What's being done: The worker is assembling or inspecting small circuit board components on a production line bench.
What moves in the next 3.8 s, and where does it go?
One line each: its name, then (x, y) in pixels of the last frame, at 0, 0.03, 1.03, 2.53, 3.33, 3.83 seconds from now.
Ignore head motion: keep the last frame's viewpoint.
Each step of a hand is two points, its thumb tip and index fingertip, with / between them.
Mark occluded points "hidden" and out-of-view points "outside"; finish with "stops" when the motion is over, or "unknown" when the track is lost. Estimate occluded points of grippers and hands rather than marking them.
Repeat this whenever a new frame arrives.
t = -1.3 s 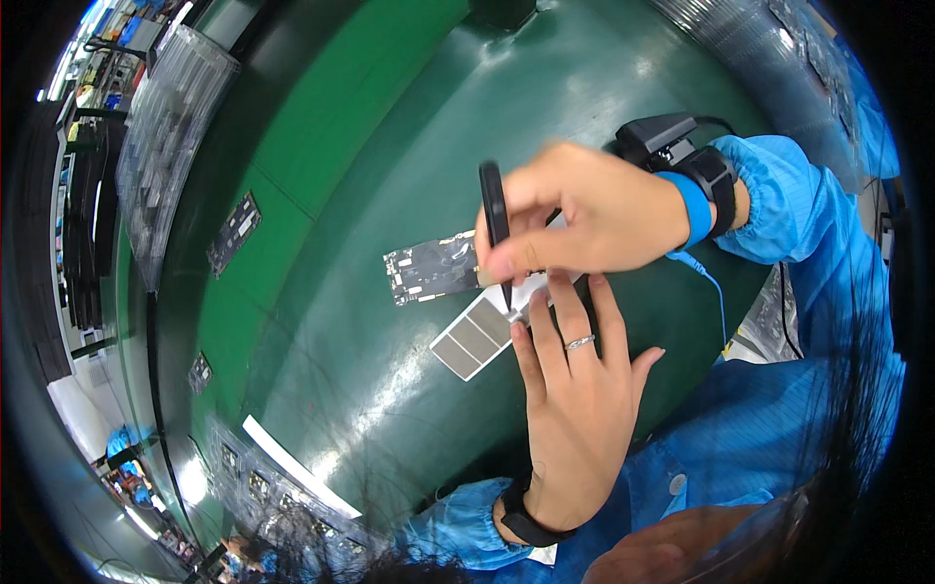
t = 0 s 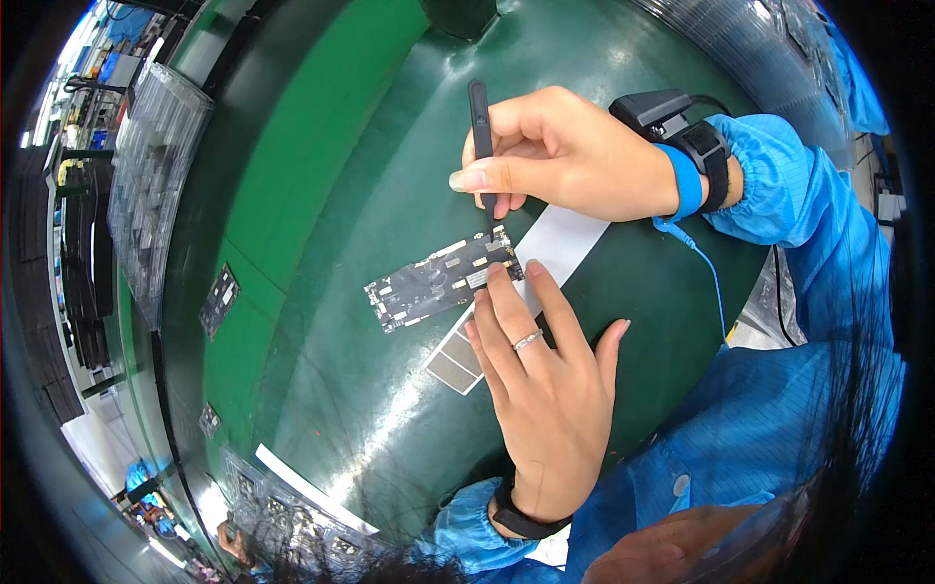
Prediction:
black tweezers: (484, 153) (485, 152) (494, 138) (510, 168) stops
left hand: (609, 324)/(532, 273) (610, 322)/(532, 270) (619, 313)/(532, 259) (642, 313)/(575, 261) (639, 312)/(573, 254) (638, 306)/(573, 248)
right hand: (463, 186)/(468, 191) (465, 184)/(469, 189) (465, 166)/(477, 180) (496, 208)/(505, 204) (493, 201)/(504, 201) (495, 198)/(505, 198)

